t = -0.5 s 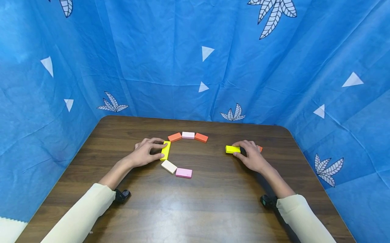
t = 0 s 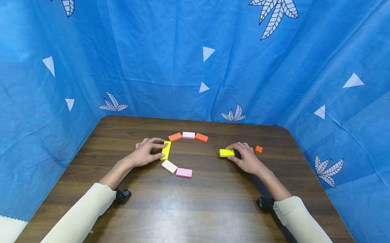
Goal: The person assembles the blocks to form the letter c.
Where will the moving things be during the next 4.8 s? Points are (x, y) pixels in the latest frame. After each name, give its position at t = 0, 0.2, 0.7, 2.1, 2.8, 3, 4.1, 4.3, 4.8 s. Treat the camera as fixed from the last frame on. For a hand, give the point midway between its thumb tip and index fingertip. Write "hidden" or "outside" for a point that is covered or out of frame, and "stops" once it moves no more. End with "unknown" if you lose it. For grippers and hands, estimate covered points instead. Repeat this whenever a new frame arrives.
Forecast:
short yellow rectangular block: (227, 153) (224, 154) (218, 159) (207, 168) (203, 171) stops
right hand: (227, 155) (224, 156) (218, 161) (207, 170) (203, 174) (202, 174) (200, 176) (200, 176) (211, 174)

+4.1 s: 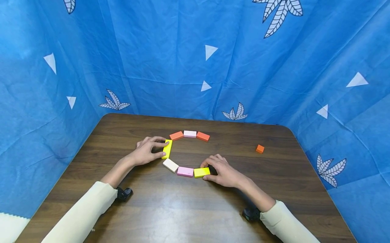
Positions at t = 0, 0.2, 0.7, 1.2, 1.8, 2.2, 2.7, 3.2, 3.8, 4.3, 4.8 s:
small orange square block: (260, 148) (260, 148) (260, 148) (260, 148) (260, 148) (261, 148) (260, 149) (260, 149) (257, 150) (253, 152) (248, 154)
right hand: (201, 175) (202, 175) (212, 173) (231, 167) (252, 155) (262, 150) (262, 150) (262, 151) (259, 152) (255, 153) (250, 155)

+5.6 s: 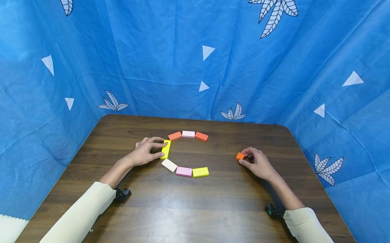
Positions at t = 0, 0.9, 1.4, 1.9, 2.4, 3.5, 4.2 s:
small orange square block: (240, 157) (228, 161) (225, 162) (219, 164) (215, 165) stops
right hand: (242, 158) (229, 163) (226, 164) (220, 166) (215, 167) (211, 168) (216, 167)

